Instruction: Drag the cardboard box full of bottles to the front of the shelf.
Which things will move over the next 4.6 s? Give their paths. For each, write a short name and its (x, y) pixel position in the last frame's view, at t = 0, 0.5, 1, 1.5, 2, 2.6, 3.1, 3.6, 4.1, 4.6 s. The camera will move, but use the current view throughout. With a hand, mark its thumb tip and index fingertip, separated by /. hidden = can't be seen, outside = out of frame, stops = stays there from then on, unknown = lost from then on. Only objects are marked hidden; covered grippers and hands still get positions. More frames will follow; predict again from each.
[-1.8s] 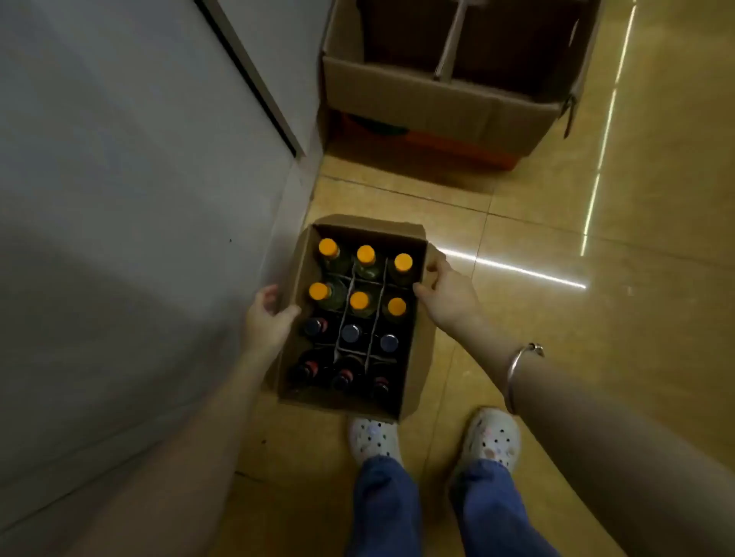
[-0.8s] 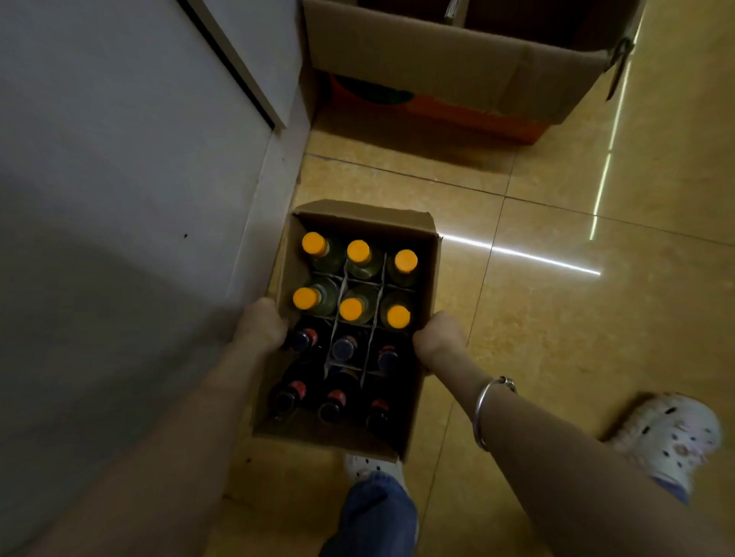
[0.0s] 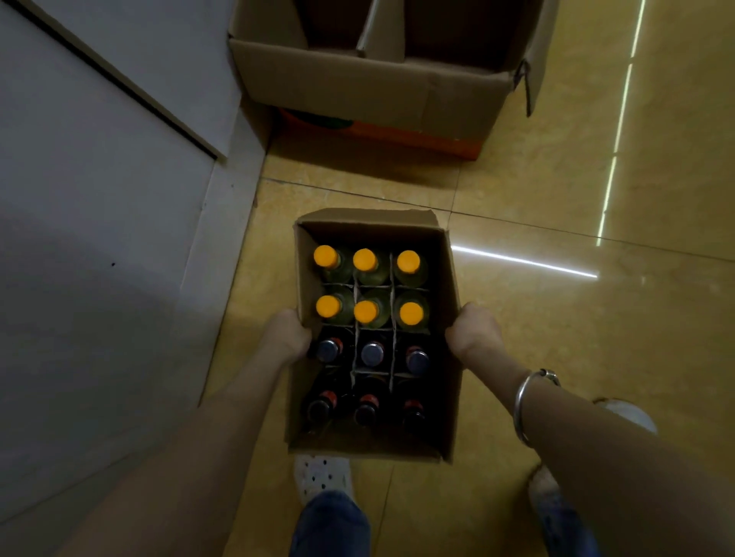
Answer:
cardboard box of bottles: (373, 336) (518, 301) (651, 271) (643, 270) (668, 261) outside outside outside outside outside
dark soy sauce bottle: (369, 403) (516, 366) (657, 334) (649, 336) (675, 322) outside outside outside outside outside
dark soy sauce bottle: (326, 401) (466, 361) (601, 326) (593, 329) (617, 319) outside outside outside outside outside
dark soy sauce bottle: (412, 409) (555, 376) (694, 348) (690, 350) (709, 339) outside outside outside outside outside
left hand: (312, 325)/(305, 327) (441, 284)/(432, 284) (565, 252)/(556, 257) (563, 258)/(554, 261) (577, 245)/(567, 250) outside/(721, 179) outside outside outside outside
right hand: (459, 324)/(460, 322) (612, 291)/(607, 289) outside outside/(730, 259) outside outside outside outside outside outside

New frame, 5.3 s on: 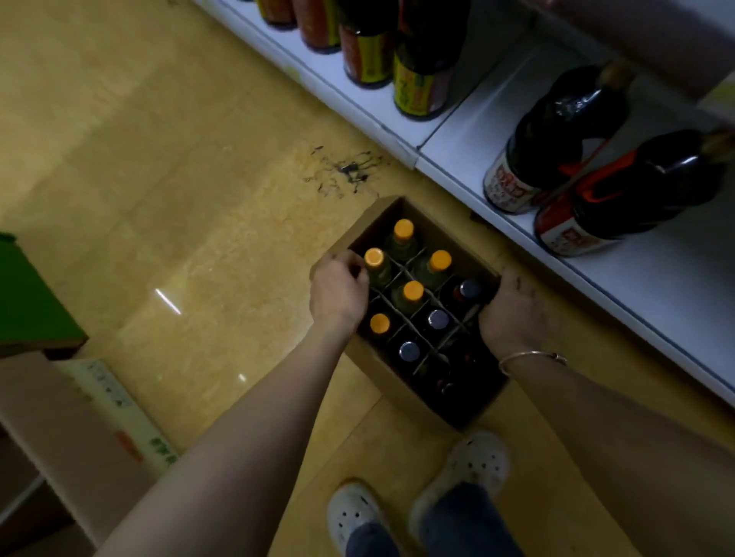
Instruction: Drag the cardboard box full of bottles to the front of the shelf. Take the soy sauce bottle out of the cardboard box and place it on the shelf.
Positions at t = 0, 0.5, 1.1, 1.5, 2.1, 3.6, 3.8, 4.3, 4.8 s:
cardboard box of bottles: (416, 316) (431, 317) (415, 316) (427, 308) (445, 293) (450, 301) stops
dark soy sauce bottle: (462, 373) (471, 354) (465, 354) (478, 340) (502, 328) (491, 332) (494, 333) (531, 330) (661, 293)
dark soy sauce bottle: (438, 390) (444, 391) (438, 390) (452, 377) (471, 362) (466, 367) stops
dark soy sauce bottle: (498, 327) (503, 324) (495, 322) (507, 309) (528, 297) (535, 309) stops
left hand: (363, 265)/(362, 257) (368, 248)/(368, 202) (365, 239)/(359, 238) (368, 228)/(362, 229) (389, 218)/(382, 217) (447, 337)/(462, 325) (456, 342)/(466, 322) (495, 344)/(516, 284) (600, 352)/(628, 274)
right hand: (496, 309)/(510, 273) (508, 326)/(552, 326) (501, 357)/(504, 369) (523, 343)/(522, 353) (544, 328)/(542, 335) (507, 336)/(499, 326) (507, 336)/(502, 326) (554, 319)/(571, 307) outside

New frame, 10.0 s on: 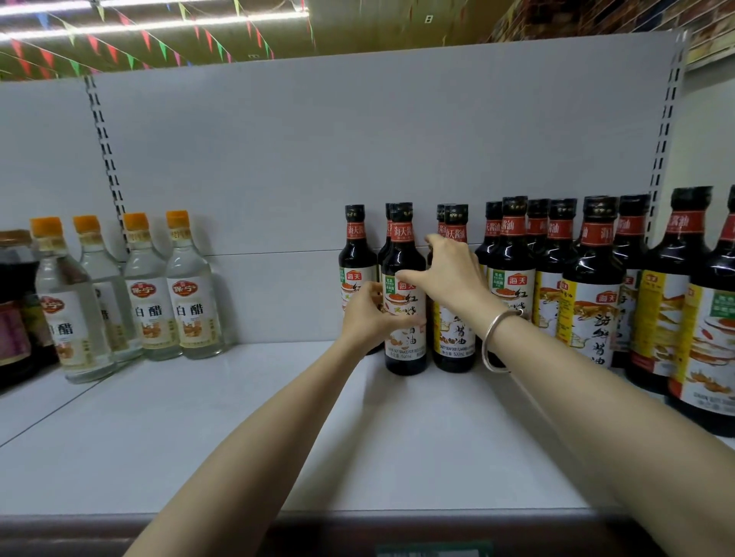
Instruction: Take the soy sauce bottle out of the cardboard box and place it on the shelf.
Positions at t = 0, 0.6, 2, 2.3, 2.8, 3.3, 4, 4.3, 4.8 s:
left hand: (424, 320)/(393, 290) (419, 325)/(392, 295) outside outside outside outside outside outside outside
right hand: (396, 268)/(422, 241) (399, 272)/(408, 254) outside outside outside outside outside outside outside

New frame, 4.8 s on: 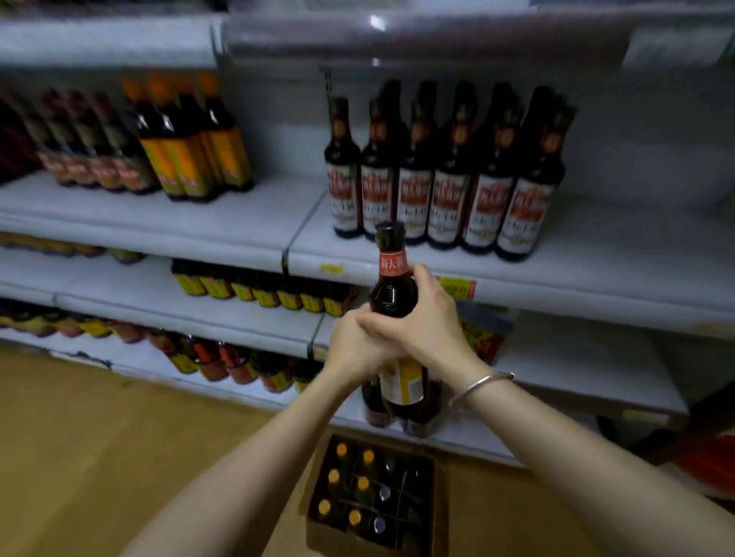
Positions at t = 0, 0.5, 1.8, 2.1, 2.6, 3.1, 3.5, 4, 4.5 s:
dark soy sauce bottle: (399, 324) outside outside outside outside outside outside outside outside
left hand: (417, 347)/(406, 324) (485, 66)/outside outside outside outside outside outside outside outside
right hand: (360, 313)/(392, 284) outside outside outside outside outside outside outside outside

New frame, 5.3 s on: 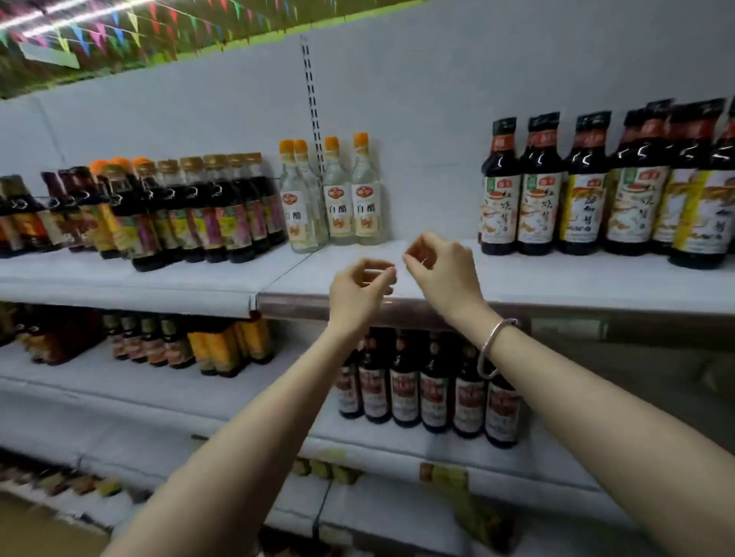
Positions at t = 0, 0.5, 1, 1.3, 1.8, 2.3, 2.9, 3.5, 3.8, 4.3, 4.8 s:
dark soy sauce bottle: hidden outside outside outside outside outside outside outside outside (355, 384) (468, 213)
left hand: (395, 268)/(395, 269) (370, 450)/(372, 452) outside outside outside outside outside outside outside (378, 439)/(367, 379) (494, 254)/(459, 225)
right hand: (408, 252)/(410, 259) (377, 441)/(378, 440) outside outside outside outside outside outside outside/(358, 511) (315, 370)/(344, 301) (433, 190)/(458, 137)

